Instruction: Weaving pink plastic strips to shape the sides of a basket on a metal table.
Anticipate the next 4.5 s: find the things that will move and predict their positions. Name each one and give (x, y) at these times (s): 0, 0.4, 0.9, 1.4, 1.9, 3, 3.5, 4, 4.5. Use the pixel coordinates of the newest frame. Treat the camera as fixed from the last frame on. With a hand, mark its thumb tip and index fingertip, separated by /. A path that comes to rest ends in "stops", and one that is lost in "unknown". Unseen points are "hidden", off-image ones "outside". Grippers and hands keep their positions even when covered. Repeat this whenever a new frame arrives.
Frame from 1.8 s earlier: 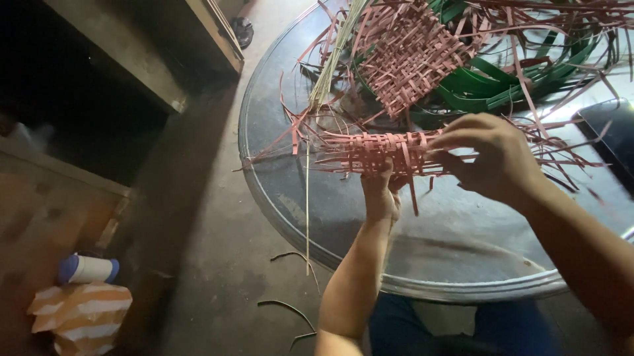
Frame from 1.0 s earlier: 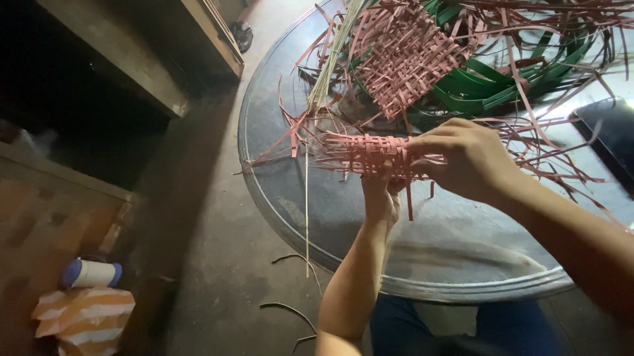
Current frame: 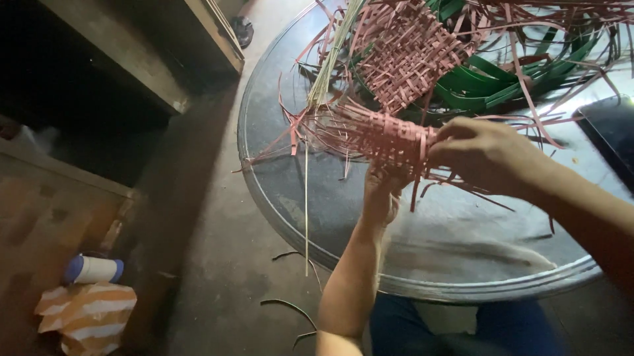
left hand: (409, 174)/(399, 138) (426, 163)/(417, 134) (428, 166)/(410, 136) (425, 178)/(413, 143) (422, 173)/(410, 139) (425, 178)/(418, 142) (421, 175)/(412, 136) (405, 176)/(396, 134) (415, 172)/(371, 129)
right hand: (445, 158)/(427, 158) (433, 157)/(425, 159) (448, 151)/(429, 158) (446, 160)/(429, 161) (452, 147)/(426, 153) (459, 143)/(430, 158) (454, 145)/(429, 158) (455, 146)/(431, 159) (443, 165)/(440, 157)

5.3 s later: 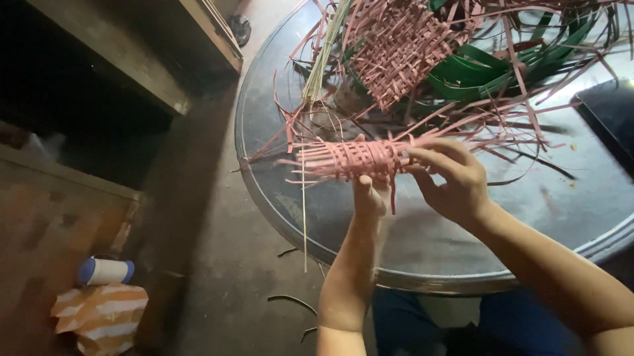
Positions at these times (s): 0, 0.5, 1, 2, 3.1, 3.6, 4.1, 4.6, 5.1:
pink woven tube-shaped basket: (371, 159) (366, 155) (364, 155) (369, 146) (374, 151) (373, 152) (374, 151) (375, 152) (391, 160)
left hand: (362, 180)/(359, 134) (388, 170)/(368, 149) (378, 151)/(347, 146) (381, 162)/(369, 164) (392, 176)/(391, 168) (391, 175)/(384, 165) (397, 172)/(392, 163) (394, 169)/(392, 158) (407, 188)/(411, 168)
right hand: (407, 159)/(403, 149) (399, 165)/(394, 164) (410, 176)/(403, 164) (400, 151)/(396, 144) (405, 150)/(404, 147) (410, 140)/(408, 131) (412, 143)/(407, 131) (417, 147)/(410, 146) (435, 153)/(425, 144)

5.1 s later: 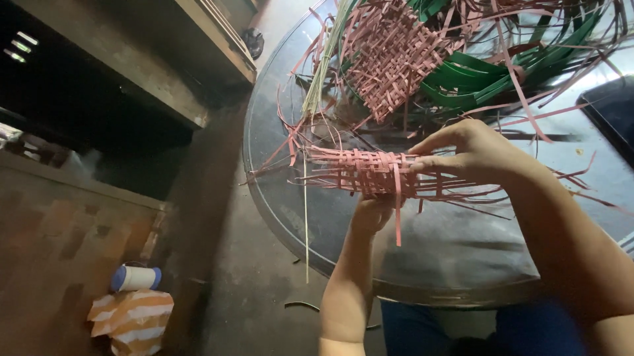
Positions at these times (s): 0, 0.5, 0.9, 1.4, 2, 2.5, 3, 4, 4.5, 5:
pink woven tube-shaped basket: (378, 173) (377, 167) (371, 166) (373, 161) (376, 160) (378, 159) (377, 163) (385, 170) stops
left hand: (399, 199)/(401, 179) (397, 195)/(397, 169) (395, 185)/(390, 173) (391, 177)/(389, 170) (395, 183)/(388, 176) (403, 186)/(397, 169) (407, 189)/(399, 174) (415, 201)/(400, 170) (408, 202)/(388, 162) (407, 190)/(407, 169)
right hand: (416, 167)/(409, 157) (418, 155)/(418, 136) (393, 200)/(386, 192) (405, 178)/(400, 173) (410, 163)/(403, 161) (413, 166)/(410, 160) (410, 174)/(403, 164) (421, 179)/(416, 174) (416, 187)/(409, 183) (410, 173)/(409, 169)

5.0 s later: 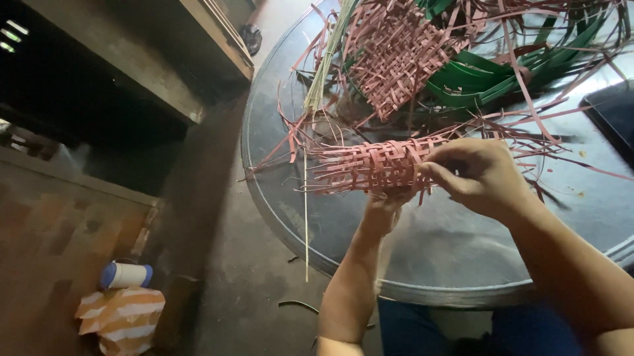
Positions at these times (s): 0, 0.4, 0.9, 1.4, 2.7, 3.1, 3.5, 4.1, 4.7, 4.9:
pink woven tube-shaped basket: (389, 164) (388, 163) (366, 163) (368, 166) (350, 165) (360, 167) (413, 131) (419, 198) stops
left hand: (412, 188)/(414, 167) (417, 190)/(412, 172) (366, 190)/(366, 163) (362, 184)/(369, 159) (321, 179)/(347, 154) (338, 174)/(366, 150) (410, 188)/(407, 188) (433, 220)/(392, 148) (435, 210)/(404, 154) (438, 212)/(406, 161)
right hand: (421, 169)/(420, 165) (416, 175)/(419, 175) (408, 190)/(406, 182) (403, 185)/(399, 182) (412, 176)/(413, 168) (398, 173)/(397, 176) (476, 128)/(475, 137) (447, 171)/(438, 166) (462, 169)/(452, 166) (465, 169)/(454, 168)

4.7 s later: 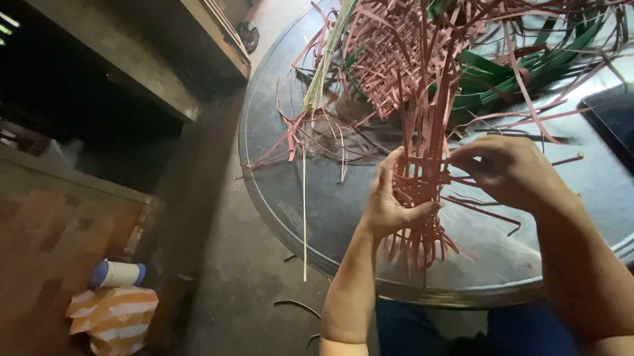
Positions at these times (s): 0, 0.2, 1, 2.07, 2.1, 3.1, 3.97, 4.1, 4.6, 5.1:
left hand: (435, 207)/(404, 151) (438, 208)/(406, 157) (427, 197)/(390, 154) (430, 185)/(386, 155) (429, 185)/(386, 154) (432, 189)/(388, 157) (429, 189)/(386, 156) (429, 192)/(389, 156) (438, 188)/(394, 157) (437, 194)/(394, 164)
right hand: (461, 167)/(451, 163) (464, 167)/(453, 165) (422, 198)/(417, 150) (417, 181)/(422, 153) (418, 181)/(423, 152) (416, 181)/(424, 162) (416, 181)/(416, 152) (416, 183)/(415, 158) (420, 191)/(418, 157) (421, 190)/(415, 162)

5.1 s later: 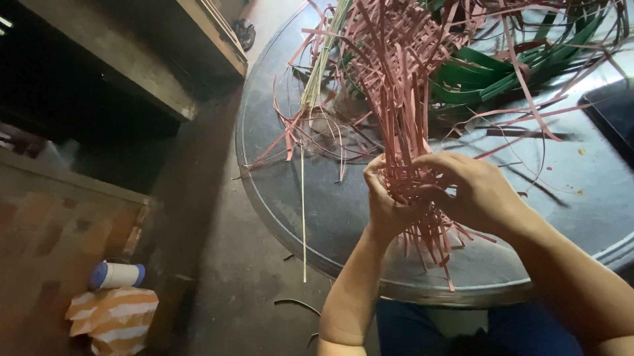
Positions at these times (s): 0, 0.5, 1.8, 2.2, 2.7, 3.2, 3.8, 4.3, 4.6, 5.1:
pink woven tube-shaped basket: (414, 196) (410, 197) (402, 213) (395, 216) (387, 216) (388, 221) (387, 220) (392, 224) (395, 225) (404, 198)
left hand: (438, 194)/(393, 164) (418, 199)/(393, 161) (399, 199)/(408, 159) (394, 198)/(408, 164) (392, 190)/(419, 181) (392, 183)/(430, 192) (405, 202)/(424, 204) (410, 194)/(416, 183) (405, 187)/(411, 164) (393, 180)/(392, 153)
right hand: (421, 190)/(414, 161) (471, 177)/(450, 165) (428, 184)/(436, 195) (429, 206)/(429, 199) (414, 192)/(412, 189) (408, 184)/(408, 183) (412, 191)/(413, 195) (433, 193)/(434, 199) (418, 187)/(407, 181) (440, 179)/(426, 166)

